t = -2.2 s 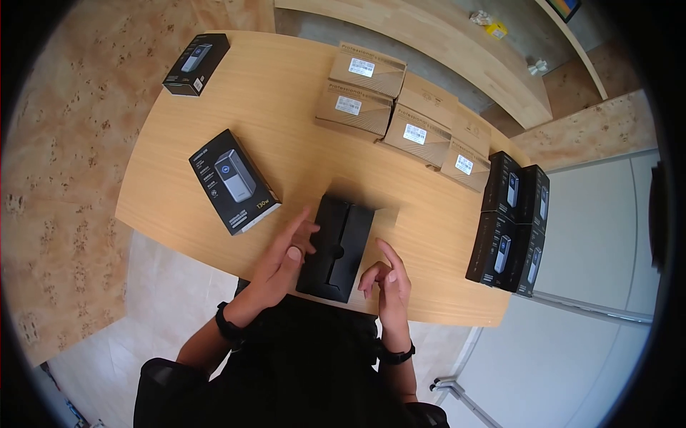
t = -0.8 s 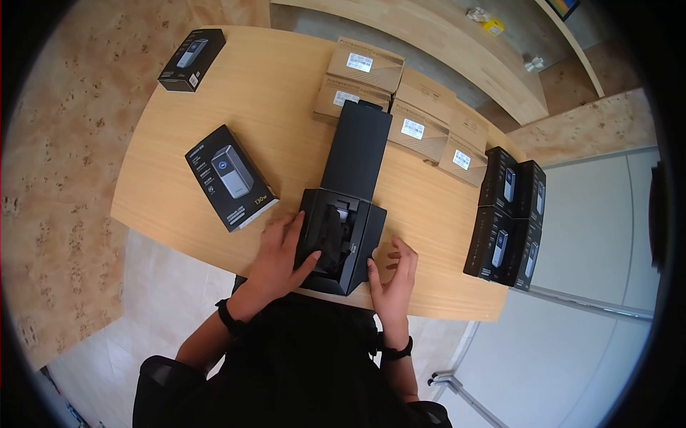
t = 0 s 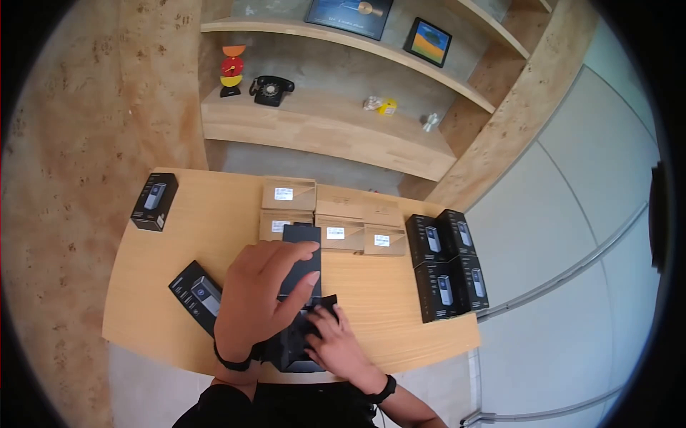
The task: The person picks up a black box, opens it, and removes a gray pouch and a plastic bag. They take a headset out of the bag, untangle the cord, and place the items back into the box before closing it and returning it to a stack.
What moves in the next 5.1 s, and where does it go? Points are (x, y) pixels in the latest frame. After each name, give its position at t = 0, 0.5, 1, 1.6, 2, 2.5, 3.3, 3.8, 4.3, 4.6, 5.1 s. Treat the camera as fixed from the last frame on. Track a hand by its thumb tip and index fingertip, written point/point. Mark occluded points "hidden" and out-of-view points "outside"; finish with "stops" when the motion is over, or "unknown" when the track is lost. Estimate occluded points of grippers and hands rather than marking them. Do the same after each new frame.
gray drawstring pouch: (299, 334) (302, 306) (322, 254) (339, 274) (333, 252) (340, 252) (328, 254) (326, 256) (324, 256) (321, 244) (329, 239)
left hand: (311, 274)/(312, 248) (302, 257)/(291, 255) (307, 257)/(294, 262) (345, 276)/(335, 277) (314, 248)/(307, 229) (298, 232)/(301, 209) (288, 226)/(292, 211) (285, 227)/(288, 209) (280, 220)/(286, 210) (259, 210)/(260, 198) (297, 239)/(290, 204)
right hand: (310, 352)/(310, 338) (331, 286)/(332, 280) (341, 257)/(342, 244) (342, 282)/(331, 274) (339, 262)/(338, 246) (346, 265)/(356, 245) (333, 266)/(332, 244) (327, 269)/(324, 246) (322, 270)/(321, 242) (346, 255)/(349, 236) (384, 236)/(380, 242)

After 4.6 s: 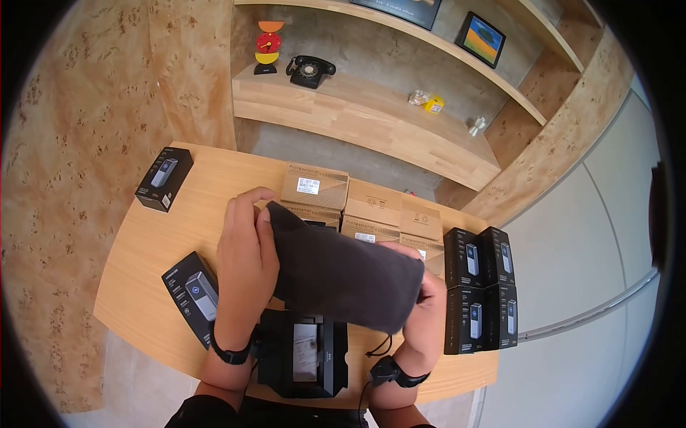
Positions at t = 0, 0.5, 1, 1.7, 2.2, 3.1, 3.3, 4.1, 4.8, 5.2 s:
gray drawstring pouch: (343, 274) (357, 263) (317, 256) (293, 240) stops
black wired earhook headset: hidden (431, 266) (430, 272) (362, 273) (358, 257) (383, 276) (373, 266) (370, 268) (369, 273) (370, 276)
left hand: (263, 208)/(268, 192) (314, 251)/(309, 204) (275, 238)/(269, 209) (348, 288)/(352, 269) (341, 268)/(342, 257) (356, 293)/(355, 269) (351, 275)/(348, 260) (345, 280)/(347, 263) (345, 296)/(348, 277) (348, 297)/(344, 279)
right hand: (375, 284)/(384, 258) (428, 263)/(422, 268) (447, 263)/(441, 270) (383, 272)/(379, 269) (373, 278)/(375, 265) (417, 266)/(412, 265) (405, 264)/(399, 264) (413, 261)/(403, 267) (403, 261)/(395, 264) (407, 267)/(399, 268)

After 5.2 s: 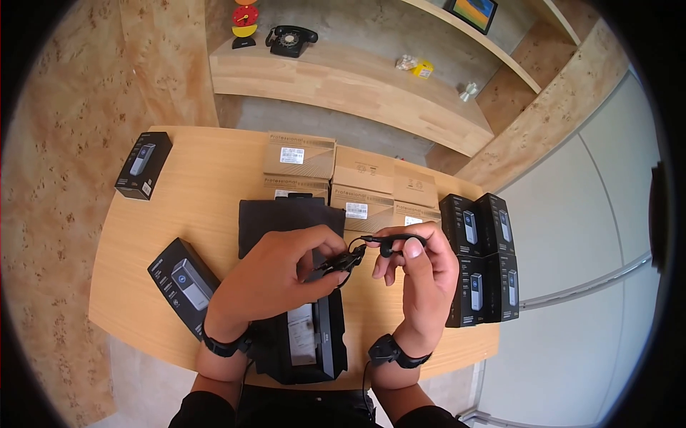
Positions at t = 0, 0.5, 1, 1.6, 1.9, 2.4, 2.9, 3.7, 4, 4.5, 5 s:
black wired earhook headset: (364, 253) (365, 250) (357, 231) (320, 235) (330, 233) (334, 227) (348, 274) (359, 239) (358, 246) (352, 252) (370, 233)
left hand: (341, 277)/(335, 257) (341, 264)/(339, 245) (331, 235)/(329, 214) (322, 232)/(304, 220) (319, 244)/(313, 217) (328, 230)/(319, 196) (338, 262)/(353, 239) (344, 266)/(344, 220) (344, 272)/(347, 225) (330, 261)/(348, 233) (318, 229)/(323, 193)
right hand: (406, 241)/(396, 242) (399, 245)/(390, 238) (391, 250)/(396, 236) (336, 288)/(340, 264) (335, 291)/(342, 267) (343, 275)/(349, 250) (359, 270)/(363, 252) (361, 249)/(367, 240) (359, 260)/(368, 247) (353, 277)/(360, 220) (376, 250)/(386, 217)

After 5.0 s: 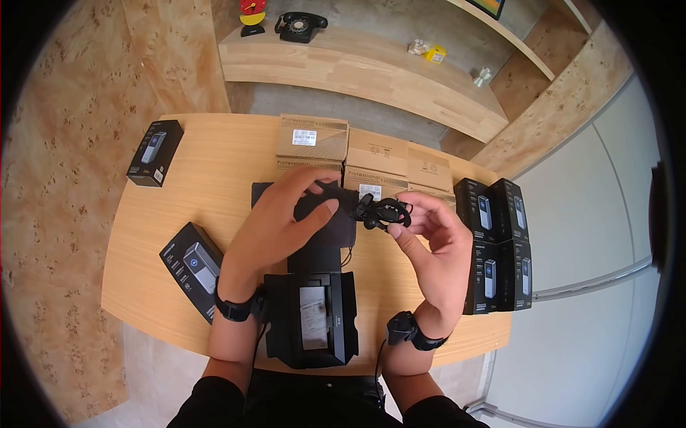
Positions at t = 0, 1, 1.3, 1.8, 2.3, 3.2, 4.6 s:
gray drawstring pouch: (316, 216) (324, 213) (353, 198) (357, 223) (353, 208) (352, 231) (344, 231)
black wired earhook headset: (383, 212) (396, 207) (432, 228) (428, 219) (379, 232) (366, 230) hidden
left hand: (330, 208)/(336, 172) (313, 233)/(324, 186) (321, 232)/(332, 158) (331, 252)/(357, 189) (366, 267)/(343, 242) (341, 239)/(321, 245) (316, 209)/(304, 222)
right hand: (389, 230)/(399, 196) (405, 224)/(418, 196) (442, 234)/(438, 206) (442, 227)/(436, 200) (392, 244)/(396, 205) (371, 246)/(379, 213) (372, 245)/(383, 215)

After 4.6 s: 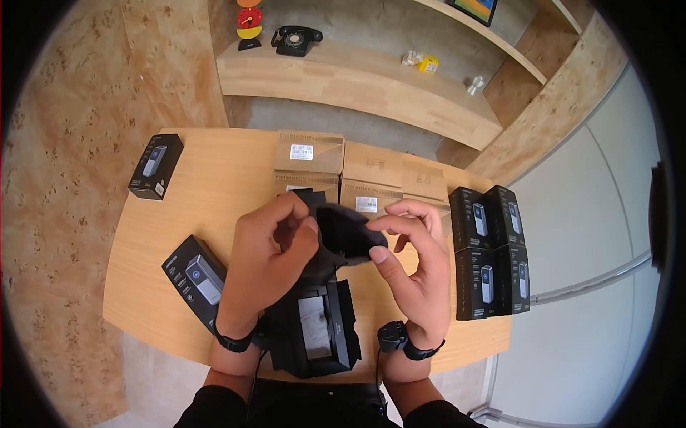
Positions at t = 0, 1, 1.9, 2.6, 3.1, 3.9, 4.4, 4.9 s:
gray drawstring pouch: (341, 242) (342, 255) (367, 234) (407, 257) (416, 260) (419, 263) (420, 263) (414, 266)
left hand: (314, 222)/(303, 234) (324, 227)/(317, 188) (308, 233)/(304, 201) (315, 345)/(320, 306) (314, 340)/(318, 310) (312, 338)/(323, 313) (319, 344)/(324, 309) (306, 320)/(309, 300)
right hand: (368, 254)/(377, 226) (364, 267)/(376, 254) (384, 232)/(396, 217) (410, 236)/(423, 210) (417, 236)/(431, 212) (424, 242)/(438, 220) (422, 244)/(437, 224) (410, 247)/(427, 227)

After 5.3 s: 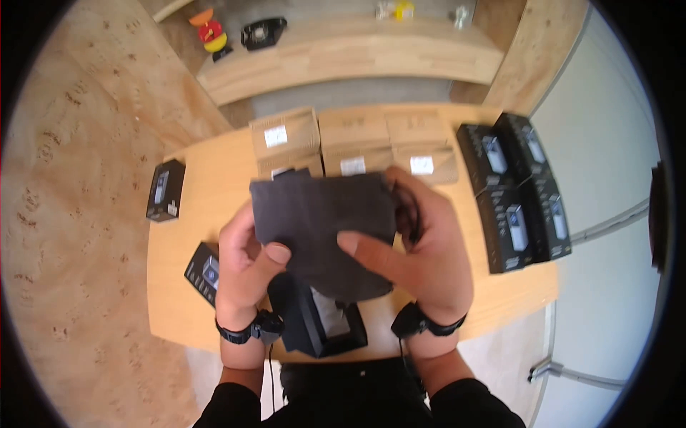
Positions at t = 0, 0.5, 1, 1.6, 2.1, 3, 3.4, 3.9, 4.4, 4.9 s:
gray drawstring pouch: (325, 230) (303, 226) (292, 224) (286, 230) (274, 236) (327, 217) (335, 224) (320, 255) (291, 242) (298, 235)
left hand: (281, 249)/(279, 193) (265, 219)/(262, 203) (249, 211)/(248, 193) (247, 212)/(245, 199) (222, 222)/(218, 207) (248, 258)/(240, 242) (262, 252)/(260, 219) (277, 249)/(280, 208) (257, 231)/(255, 193) (238, 213)/(238, 192)
right hand: (344, 236)/(362, 201) (345, 221)/(348, 194) (346, 211)/(348, 189) (343, 204)/(347, 187) (298, 259)/(289, 211) (317, 210)/(304, 196) (324, 203)/(309, 185) (317, 223)/(298, 208) (332, 216)/(308, 200) (336, 200)/(309, 187)

